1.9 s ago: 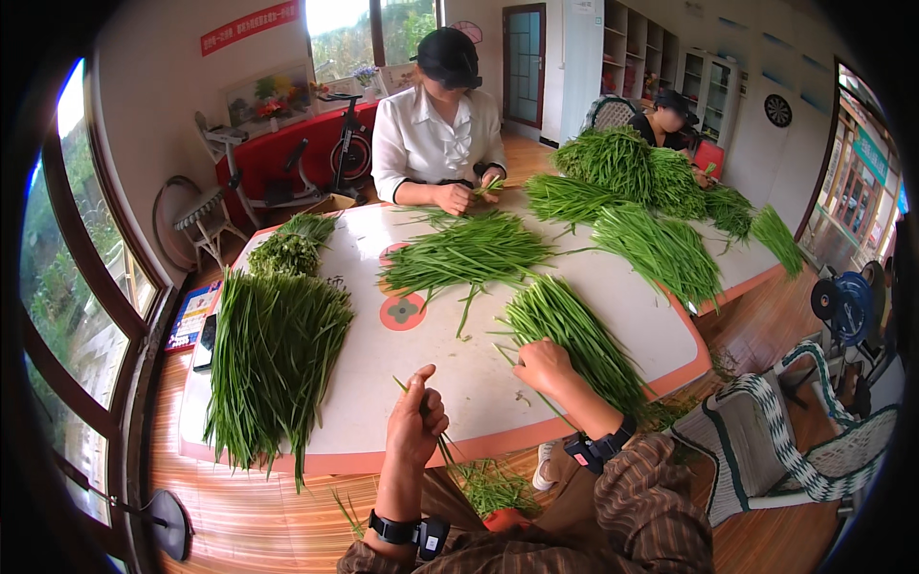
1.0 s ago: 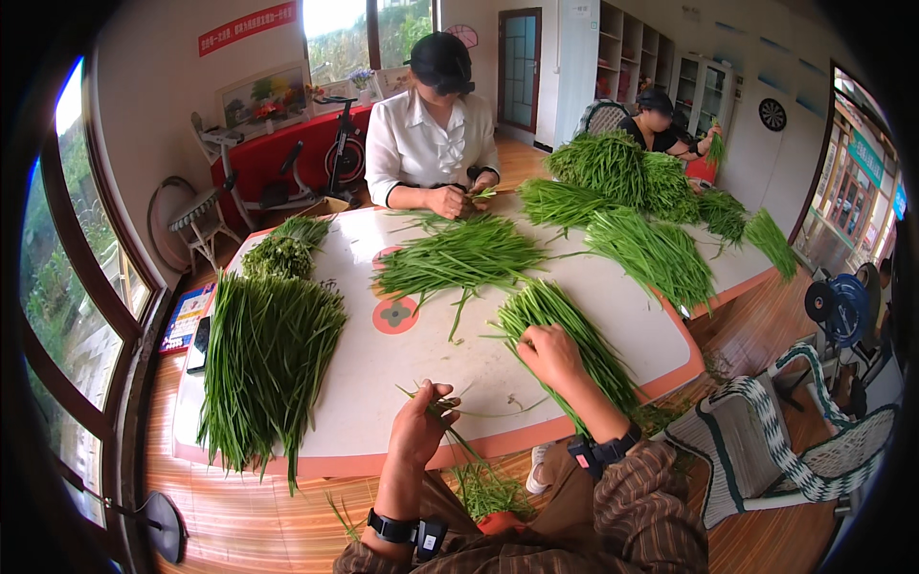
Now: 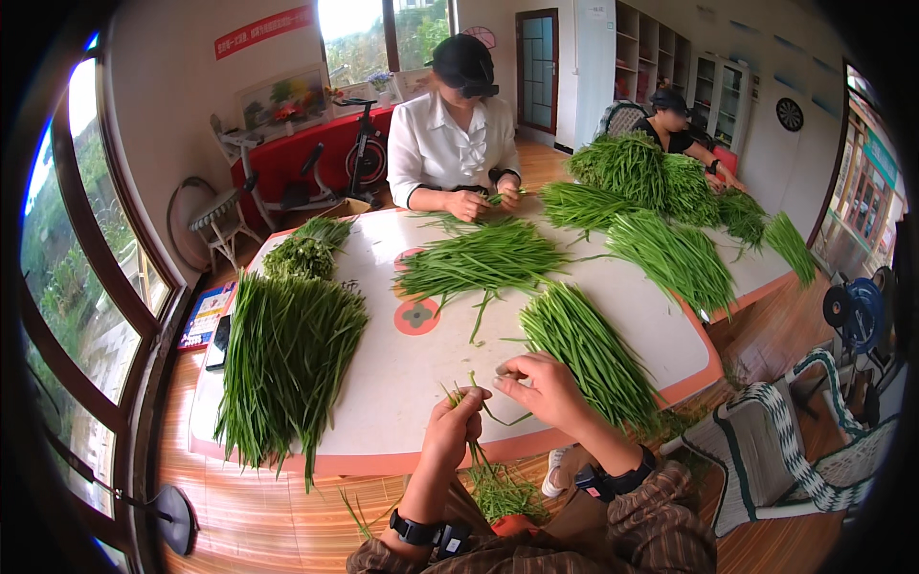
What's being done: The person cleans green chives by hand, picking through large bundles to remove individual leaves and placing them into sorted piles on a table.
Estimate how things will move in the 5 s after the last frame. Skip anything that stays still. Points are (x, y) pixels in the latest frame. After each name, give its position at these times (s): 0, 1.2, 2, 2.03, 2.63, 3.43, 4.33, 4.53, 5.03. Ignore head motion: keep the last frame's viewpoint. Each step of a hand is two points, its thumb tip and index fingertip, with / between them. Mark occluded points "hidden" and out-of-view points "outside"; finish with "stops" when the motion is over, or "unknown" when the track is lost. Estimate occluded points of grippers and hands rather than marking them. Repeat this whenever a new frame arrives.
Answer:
small bunch of green chives: (472, 441) (483, 449) (491, 460) (491, 460) (489, 458) (477, 445) (492, 474) stops
left hand: (473, 391)/(485, 395) (484, 402)/(498, 416) (497, 404)/(509, 411) (497, 403)/(508, 409) (495, 403)/(508, 404) (477, 389)/(492, 395) (507, 413)/(515, 426) (496, 408)/(506, 417) (499, 407)/(512, 412)
right hand: (498, 386)/(504, 377) (505, 405)/(500, 392) (550, 322)/(564, 316) (556, 317)/(571, 312) (563, 307)/(562, 311) (497, 417)/(501, 422) (507, 370)/(508, 367) (555, 321)/(570, 316) (562, 309)/(565, 312)

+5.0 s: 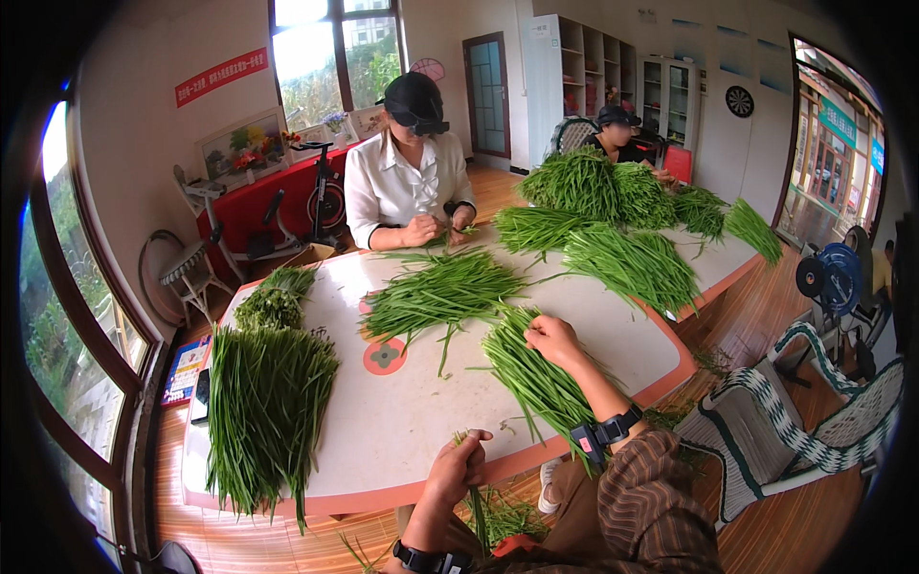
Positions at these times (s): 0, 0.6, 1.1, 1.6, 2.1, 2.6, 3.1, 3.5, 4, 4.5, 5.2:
small bunch of green chives: (474, 492) (459, 468) (462, 464) (469, 484) (481, 495) (473, 494) (463, 467) (450, 463) (442, 489) (450, 481) (439, 491)
left hand: (475, 433)/(488, 437) (447, 414)/(458, 404) (444, 415)/(459, 404) (459, 421)/(473, 432) (488, 444)/(502, 449) (467, 437)/(482, 438) (437, 415)/(445, 403) (427, 416)/(438, 411) (438, 426)/(450, 432) (464, 435)/(464, 438) (440, 435)/(450, 428)
right hand: (527, 331)/(531, 334) (477, 432)/(476, 429) (473, 442)/(469, 438) (481, 411)/(482, 400) (468, 383)/(474, 381) (513, 352)/(516, 352) (486, 422)/(486, 424) (472, 443)/(473, 441) (475, 425)/(478, 416) (481, 428)/(487, 425) (500, 465)/(499, 459)

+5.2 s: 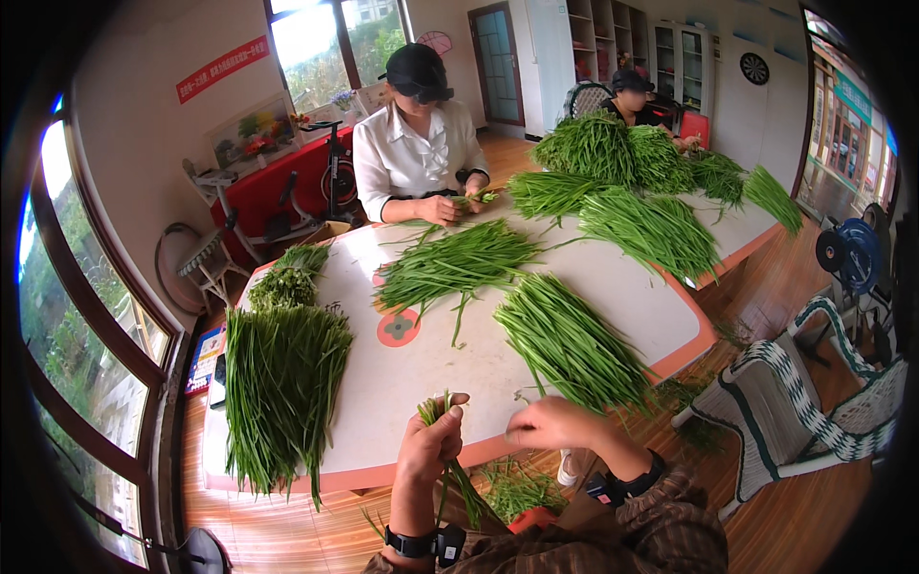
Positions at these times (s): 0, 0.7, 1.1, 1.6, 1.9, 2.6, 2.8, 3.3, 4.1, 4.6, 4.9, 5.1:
small bunch of green chives: (452, 465) (460, 448) (473, 457) (474, 453) (470, 439) (464, 457) (432, 443) (469, 467) (484, 430) (477, 431) (463, 429) (453, 434)
left hand: (453, 406)/(464, 399) (437, 395)/(450, 387) (461, 404)/(476, 398) (463, 402)/(471, 391) (445, 388)/(456, 383) (447, 401)/(461, 402) (397, 399)/(412, 404) (454, 407)/(468, 412) (463, 376)/(474, 368) (457, 375)/(468, 373) (429, 377)/(440, 377) (415, 381)/(425, 381)
right hand: (516, 438)/(514, 431) (543, 366)/(548, 364) (514, 332)/(521, 324) (515, 341)/(517, 340) (483, 399)/(484, 391) (470, 413)/(459, 382) (487, 413)/(478, 399) (539, 351)/(548, 346) (501, 382)/(503, 382) (493, 396)/(496, 395) (493, 395)/(500, 395) (496, 417)/(504, 404)

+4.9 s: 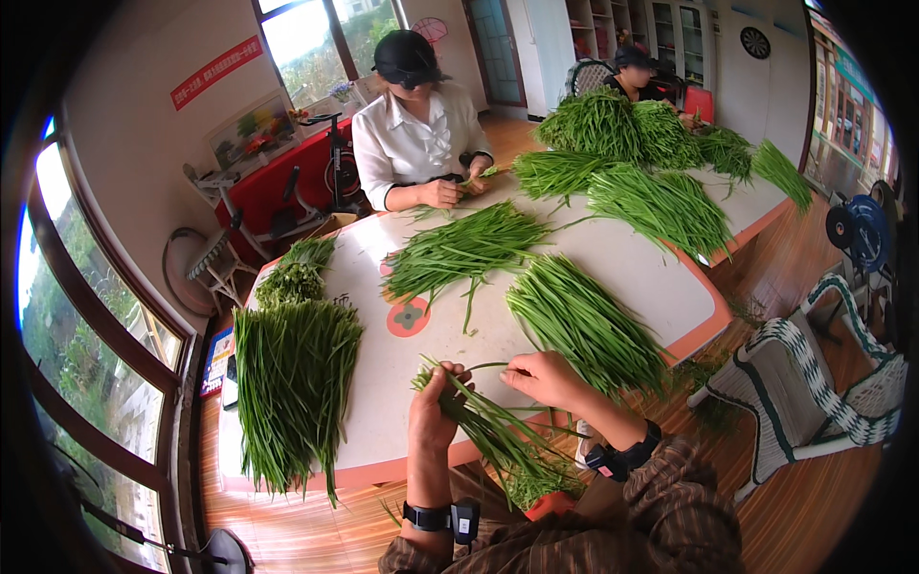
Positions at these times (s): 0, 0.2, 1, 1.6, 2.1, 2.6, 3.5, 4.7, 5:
small bunch of green chives: (475, 419) (465, 424) (426, 445) (480, 459) (484, 456) (507, 466) (496, 445) (472, 454) (474, 461)
left hand: (438, 368)/(450, 367) (424, 373)/(434, 372) (370, 382)/(381, 371) (457, 395)/(474, 384) (443, 394)/(459, 398) (489, 416)/(503, 428) (472, 387)/(487, 389) (455, 388)/(471, 402) (456, 395)/(469, 414)
right hand: (503, 384)/(511, 383) (508, 405)/(516, 392) (520, 374)/(518, 380) (508, 410)/(509, 408) (521, 409)/(520, 404) (465, 415)/(465, 418) (536, 306)/(543, 303) (476, 384)/(466, 364) (479, 391)/(475, 378)

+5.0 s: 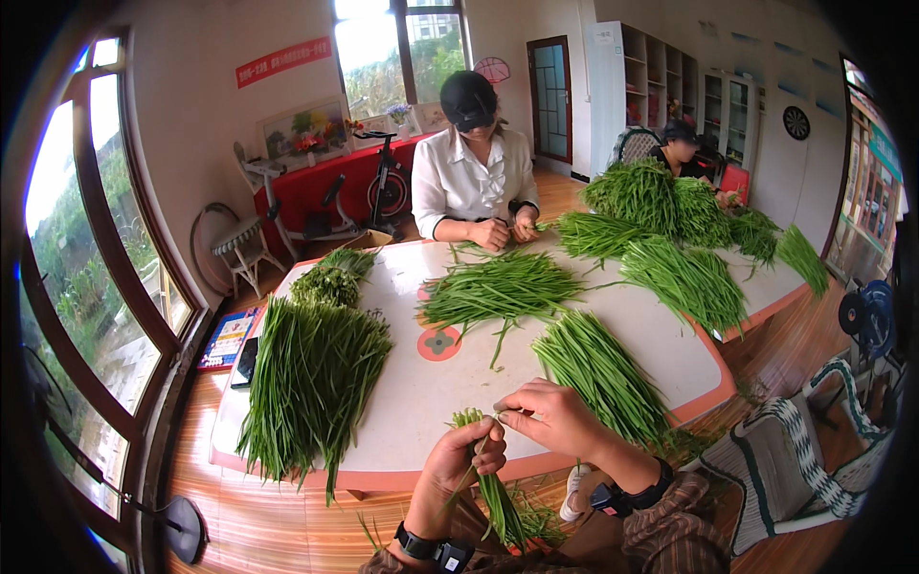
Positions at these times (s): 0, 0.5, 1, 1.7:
small bunch of green chives: (488, 481) (483, 479) (351, 485) (339, 358)
left hand: (483, 418)/(492, 437) (478, 413)/(484, 436) (351, 431)/(369, 436) (367, 324)/(358, 333)
right hand: (508, 416)/(506, 404) (533, 413)/(535, 423) (528, 445)/(530, 441) (523, 446)/(525, 443)

